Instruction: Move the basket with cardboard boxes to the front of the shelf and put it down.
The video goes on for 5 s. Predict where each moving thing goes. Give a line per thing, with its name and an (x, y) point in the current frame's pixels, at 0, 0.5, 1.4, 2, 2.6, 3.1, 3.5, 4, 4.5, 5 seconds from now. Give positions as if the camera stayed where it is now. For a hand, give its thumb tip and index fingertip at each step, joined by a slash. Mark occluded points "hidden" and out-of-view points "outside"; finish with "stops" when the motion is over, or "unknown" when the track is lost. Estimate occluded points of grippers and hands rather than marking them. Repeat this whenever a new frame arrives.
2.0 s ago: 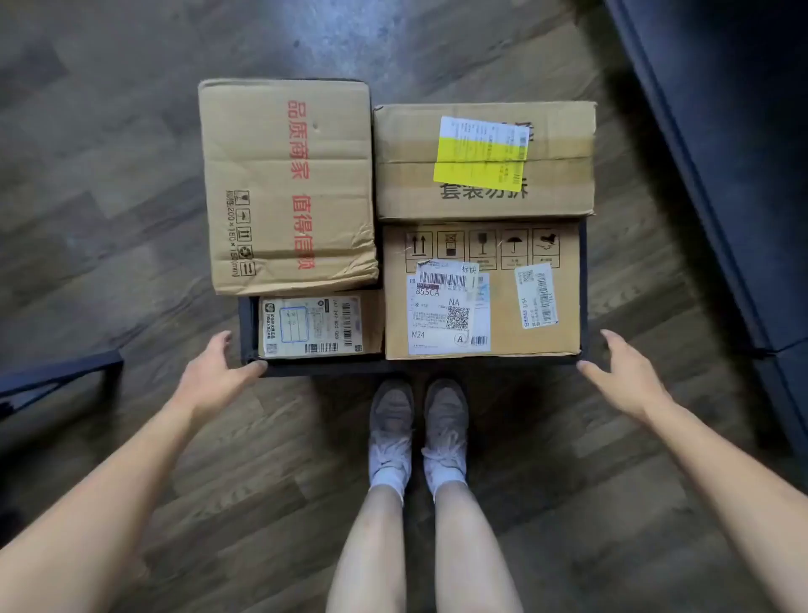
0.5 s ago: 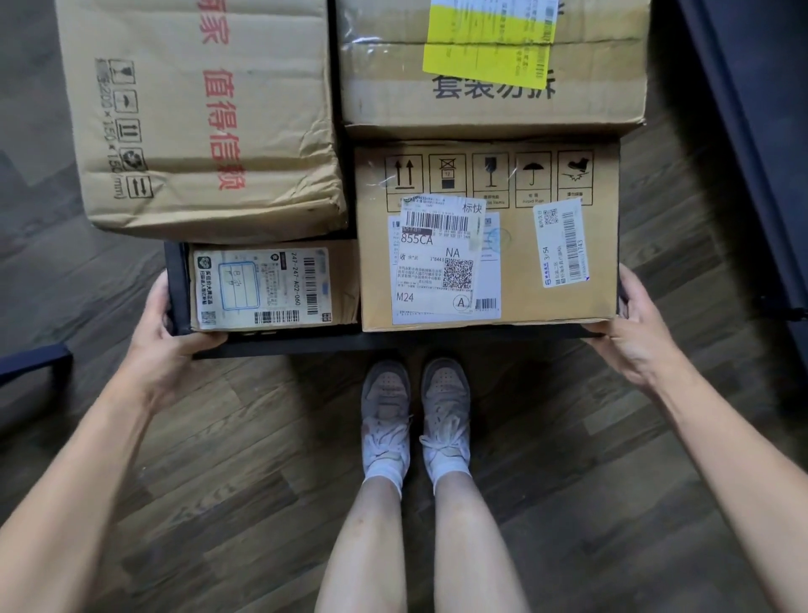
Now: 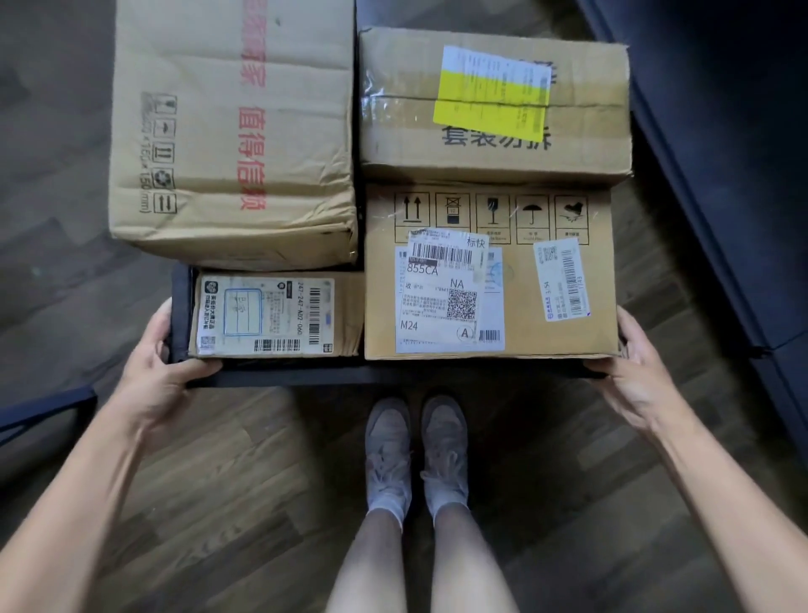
black plastic basket of boxes: (396, 227) outside hidden hidden hidden hidden hidden hidden outside outside
cardboard box with red lettering: (235, 126) hidden hidden hidden hidden hidden hidden hidden outside outside
cardboard box with yellow label: (495, 107) outside hidden hidden hidden hidden hidden hidden outside outside
left hand: (216, 372)/(200, 297) outside unknown
right hand: (576, 370)/(584, 305) outside unknown

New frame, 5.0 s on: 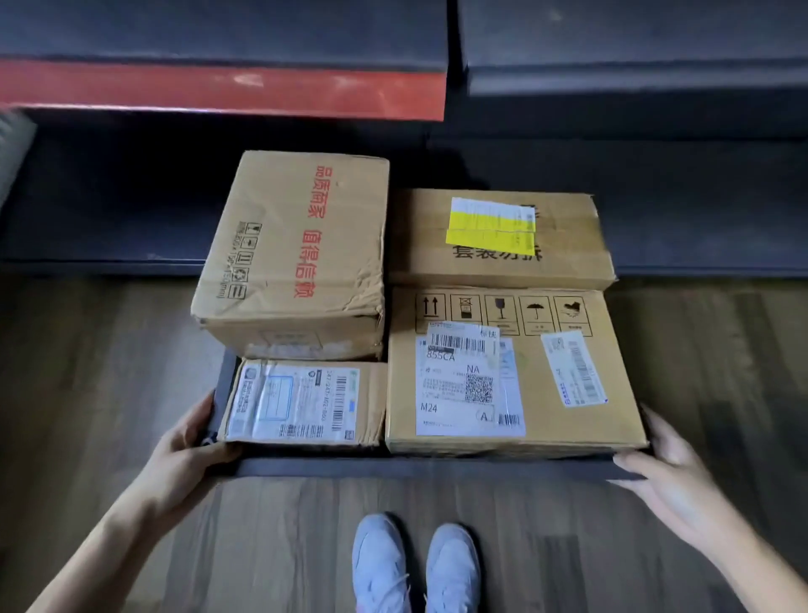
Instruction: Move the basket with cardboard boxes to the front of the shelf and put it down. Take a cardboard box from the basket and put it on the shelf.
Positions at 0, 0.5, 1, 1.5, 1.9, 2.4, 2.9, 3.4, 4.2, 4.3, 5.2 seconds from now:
black plastic basket of boxes: (423, 360) (427, 375) (431, 386) (427, 399) (427, 399) (427, 399) (427, 399) (427, 399) hidden hidden hidden
cardboard box with red lettering: (298, 253) (310, 292) (318, 308) (325, 317) (325, 317) (329, 315) (314, 317) (200, 103) hidden hidden hidden
cardboard box with yellow label: (500, 239) (497, 292) (499, 298) (506, 241) stops
left hand: (240, 461)/(252, 397) (274, 482)/(286, 426) (280, 501)/(283, 445) (207, 449)/(197, 400) (243, 355)/(228, 319) (292, 352)/(281, 313) (271, 360)/(260, 309) (7, 172)/outside unknown
right hand: (617, 473)/(607, 412) (595, 485)/(595, 429) (592, 489)/(608, 440) (625, 441)/(626, 382) (472, 357)/(473, 302) (363, 353)/(399, 296) (352, 359)/(392, 289) (313, 209)/(424, 3) unknown

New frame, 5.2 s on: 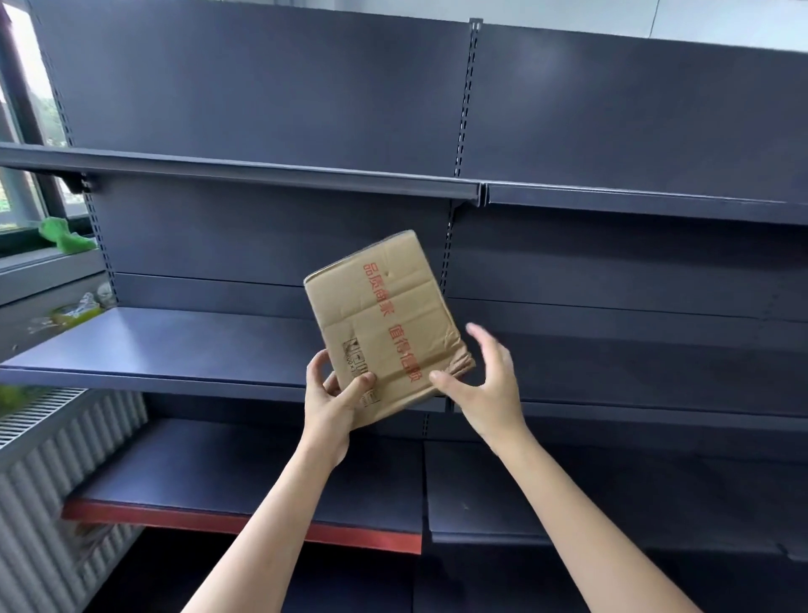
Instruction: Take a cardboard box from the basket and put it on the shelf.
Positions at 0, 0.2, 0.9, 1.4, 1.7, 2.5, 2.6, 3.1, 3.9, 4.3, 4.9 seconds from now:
cardboard box with red lettering: (386, 326) (397, 338) (413, 331) (422, 331) (422, 333) (402, 369) (402, 373) (415, 372) (415, 373) (424, 371) (416, 376)
left hand: (374, 376)/(343, 348) (386, 389)/(358, 359) (400, 389)/(370, 353) (398, 387)/(368, 353) (362, 329)/(309, 281) (364, 395)/(350, 308) (362, 401)/(346, 314) (375, 408)/(360, 316) (375, 426)/(354, 335) (349, 418)/(361, 350) (389, 386)/(352, 320)
right hand: (431, 372)/(466, 321) (430, 379)/(462, 337) (435, 382)/(480, 346) (456, 382)/(494, 342) (461, 386)/(496, 342) (456, 413)/(463, 354) (455, 415)/(462, 354) (449, 424)/(463, 348) (451, 429)/(468, 364) (461, 437)/(479, 375) (457, 444)/(460, 386)

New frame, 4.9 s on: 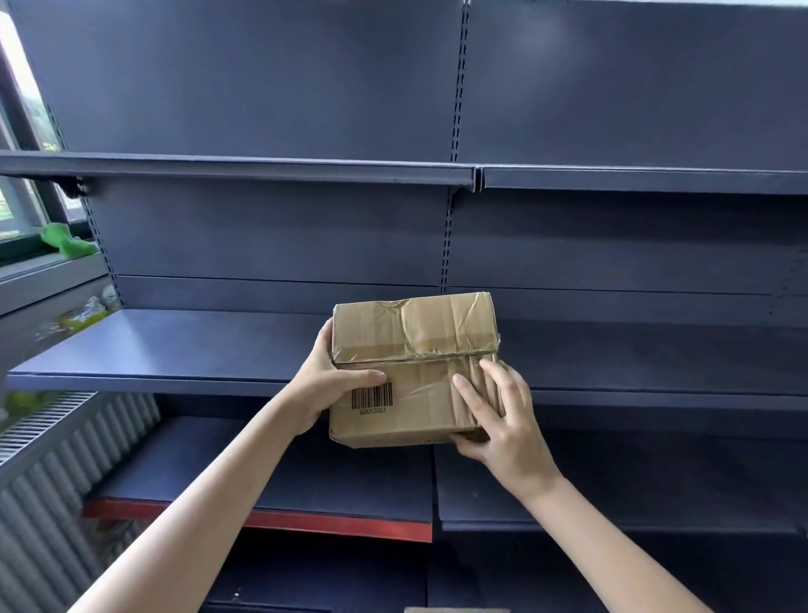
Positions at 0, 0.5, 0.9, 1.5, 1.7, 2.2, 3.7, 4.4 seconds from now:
cardboard box with red lettering: (414, 369) (402, 373) (412, 393) (436, 383) (441, 373) (427, 365) (417, 354) (381, 338)
left hand: (385, 381)/(347, 315) (372, 392)/(347, 328) (376, 410)/(337, 333) (398, 428)/(355, 328) (354, 369)/(355, 326) (364, 379)/(362, 327) (362, 381)/(338, 304) (333, 363)/(307, 295)
right hand: (458, 436)/(458, 378) (432, 437)/(454, 362) (450, 394)/(480, 335) (461, 421)/(518, 351) (466, 426)/(537, 352) (459, 434)/(526, 354) (470, 395)/(497, 323) (430, 371)/(452, 307)

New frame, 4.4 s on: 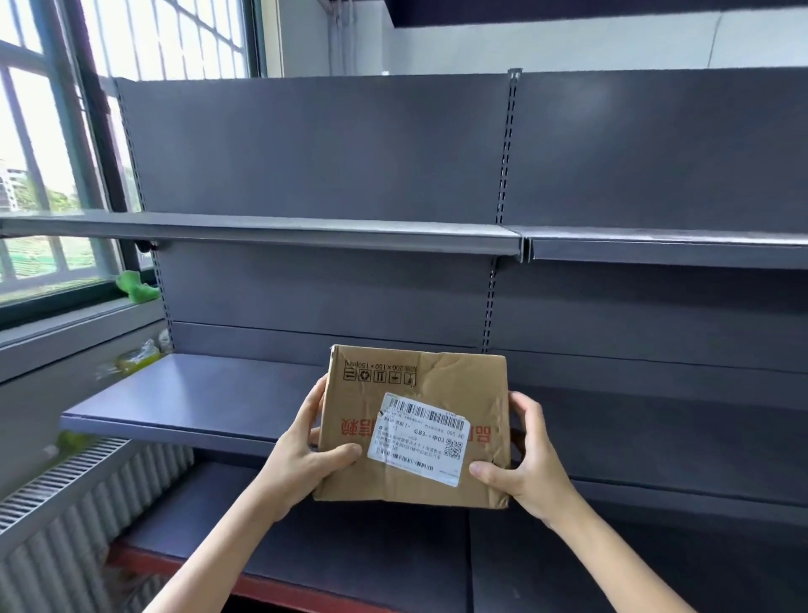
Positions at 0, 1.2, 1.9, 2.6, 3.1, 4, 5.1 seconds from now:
cardboard box with red lettering: (414, 426) (324, 387) (339, 375) (346, 359) (338, 362) stops
left hand: (360, 452)/(339, 371) (284, 364)/(288, 346) (308, 350)/(311, 344) (318, 334)/(319, 327) (309, 330)/(309, 332) (336, 598)/(337, 552) outside
right hand: (467, 471)/(495, 394) (352, 377)/(382, 353) (363, 356)/(384, 344) (371, 342)/(388, 332) (381, 337)/(393, 338) outside outside

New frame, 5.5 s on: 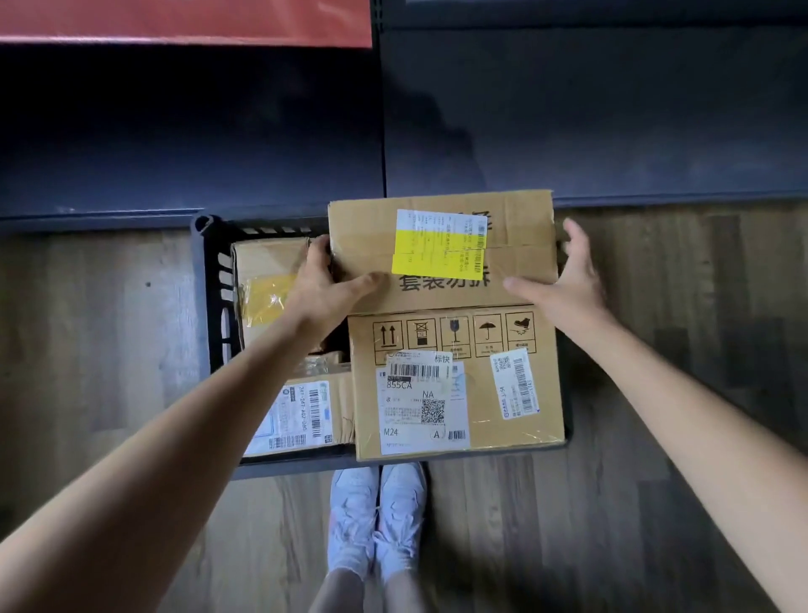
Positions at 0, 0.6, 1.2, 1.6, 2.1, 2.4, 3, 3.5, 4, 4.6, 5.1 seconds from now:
left hand: (384, 278)/(344, 241) (372, 281)/(342, 221) unknown

